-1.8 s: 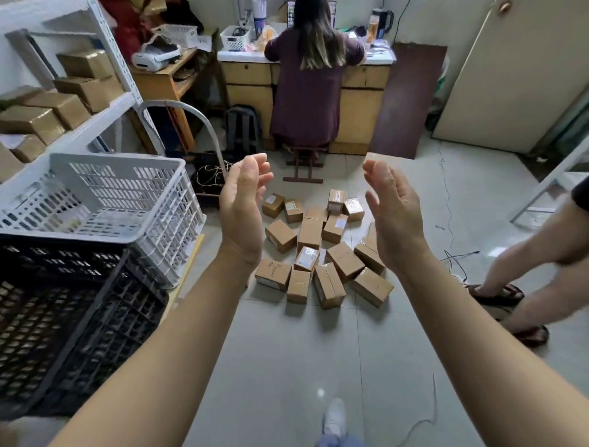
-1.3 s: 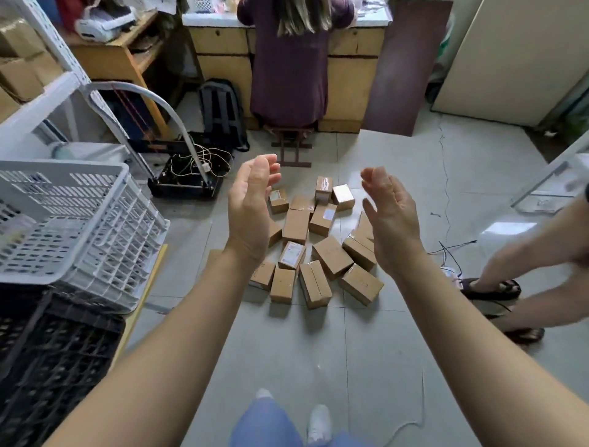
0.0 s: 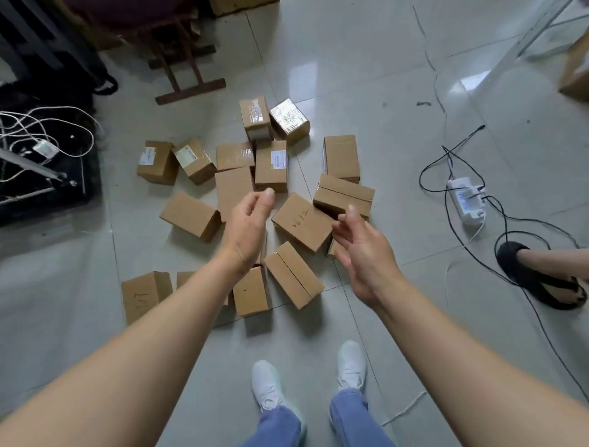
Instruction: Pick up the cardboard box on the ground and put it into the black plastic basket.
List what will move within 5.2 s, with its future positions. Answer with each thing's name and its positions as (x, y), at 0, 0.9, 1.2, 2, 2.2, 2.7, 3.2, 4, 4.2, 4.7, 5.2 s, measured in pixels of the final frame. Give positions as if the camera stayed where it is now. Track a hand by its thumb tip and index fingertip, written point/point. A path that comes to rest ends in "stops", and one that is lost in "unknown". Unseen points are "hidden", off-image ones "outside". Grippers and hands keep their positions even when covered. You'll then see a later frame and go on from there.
cardboard box with white shipping label: (294, 275) (294, 275) (296, 279) (234, 213) (103, 183) hidden hidden hidden hidden hidden hidden
left hand: (270, 188)/(281, 199) (292, 237)/(285, 238) (291, 238)/(284, 241) (153, 186)/(166, 201) outside unknown
right hand: (349, 207)/(333, 219) (326, 267)/(329, 280) (317, 267)/(315, 280) (287, 183)/(282, 201) (189, 106)/(198, 162) unknown

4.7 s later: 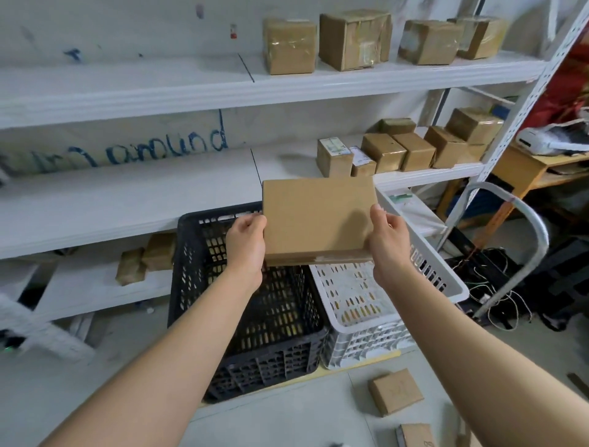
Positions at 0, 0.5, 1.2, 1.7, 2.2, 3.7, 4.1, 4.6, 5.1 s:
cardboard box with white shipping label: (318, 220) (352, 215) (346, 206) (344, 203) (265, 191) (216, 255) (223, 238) (223, 238) hidden
left hand: (262, 216)/(267, 214) (299, 222)/(301, 209) (306, 183)/(311, 192) (312, 194)/(312, 193) (228, 200)/(233, 199) (201, 269)/(208, 269) (208, 183)/(210, 187) (291, 115)/(315, 123) outside
right hand: (378, 204)/(372, 214) (405, 179)/(385, 204) (387, 177)/(377, 199) (380, 186)/(380, 199) (291, 166)/(288, 172) (219, 230)/(220, 234) (235, 166)/(231, 176) (354, 124)/(332, 130) outside

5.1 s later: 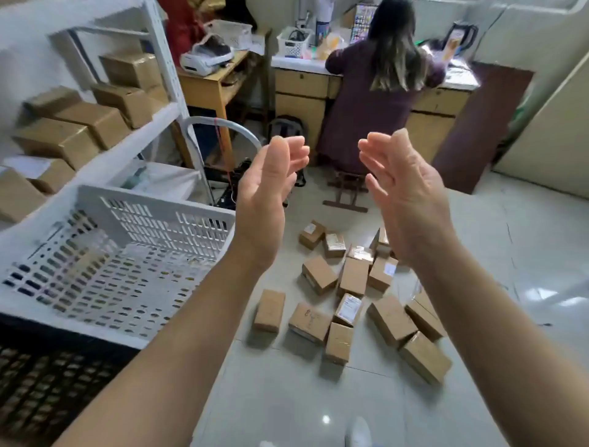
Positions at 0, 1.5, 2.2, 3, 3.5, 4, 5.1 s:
cardboard box marked 2618: (309, 323) (309, 323) (312, 322) (317, 272) (307, 178) (200, 133) outside
left hand: (282, 131)/(312, 144) (305, 263)/(308, 272) (303, 307)/(296, 306) (295, 261)/(298, 273) (267, 170)/(276, 181) (128, 141)/(150, 152) outside
right hand: (395, 131)/(361, 136) (341, 270)/(336, 282) (326, 316)/(326, 327) (334, 257)/(336, 266) (339, 156)/(337, 167) (240, 97)/(238, 113) outside

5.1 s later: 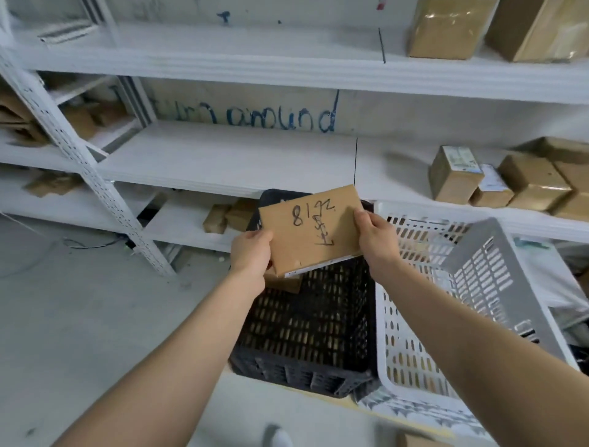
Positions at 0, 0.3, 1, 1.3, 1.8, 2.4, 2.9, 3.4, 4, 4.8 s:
cardboard box marked 2618: (313, 230) (287, 245) (266, 299) (264, 301) (268, 302) stops
left hand: (268, 232)/(273, 235) (256, 257)/(255, 258) (249, 311)/(252, 313) (250, 312)/(256, 309) (252, 313)/(263, 306) (249, 290)/(259, 286) (269, 168)/(280, 173) (453, 196)/(479, 225) unknown
right hand: (361, 205)/(355, 209) (318, 209)/(318, 218) (273, 261)/(277, 266) (273, 271)/(277, 270) (284, 278)/(294, 272) (276, 260)/(277, 264) (308, 163)/(300, 173) (503, 231)/(465, 225) unknown

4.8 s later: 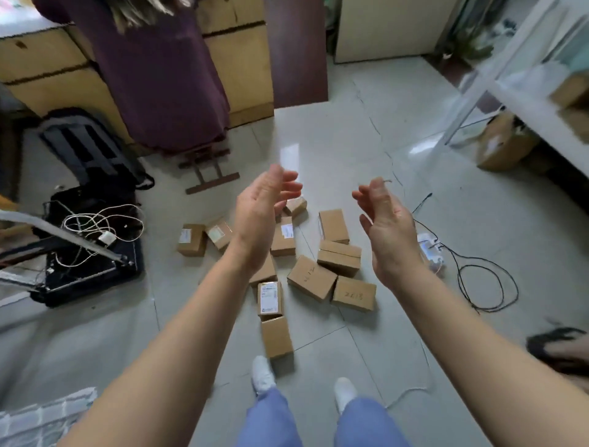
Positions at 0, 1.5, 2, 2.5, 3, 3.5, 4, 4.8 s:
cardboard box marked 2612: (312, 277) (313, 277) (312, 238) (274, 156) (112, 94) outside hidden hidden
left hand: (275, 165)/(300, 179) (301, 263)/(293, 266) (292, 228)/(292, 233) (228, 143)/(234, 156) outside/(1, 105) unknown
right hand: (373, 176)/(353, 187) (328, 275)/(329, 285) (341, 229)/(338, 241) (320, 128)/(315, 145) (180, 24)/(182, 58) outside unknown

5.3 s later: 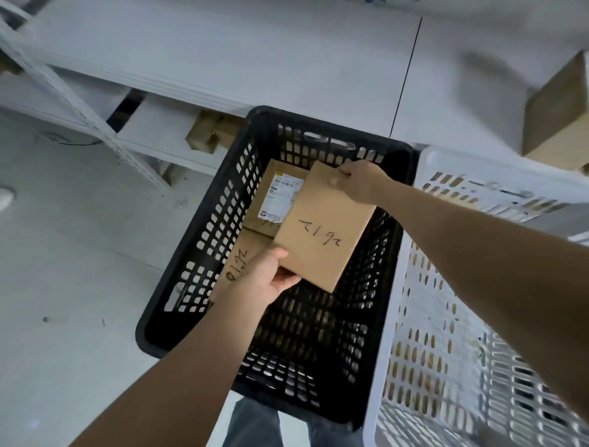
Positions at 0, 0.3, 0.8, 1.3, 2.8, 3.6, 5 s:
cardboard box marked 2612: (325, 226) (333, 222) (332, 219) (332, 216) hidden hidden hidden
left hand: (290, 256)/(290, 253) (309, 250)/(309, 250) (311, 236)/(314, 237) (309, 215)/(307, 219) unknown
right hand: (331, 175)/(339, 164) (342, 186)/(343, 170) (341, 197)/(346, 179) (326, 166)/(329, 161) unknown

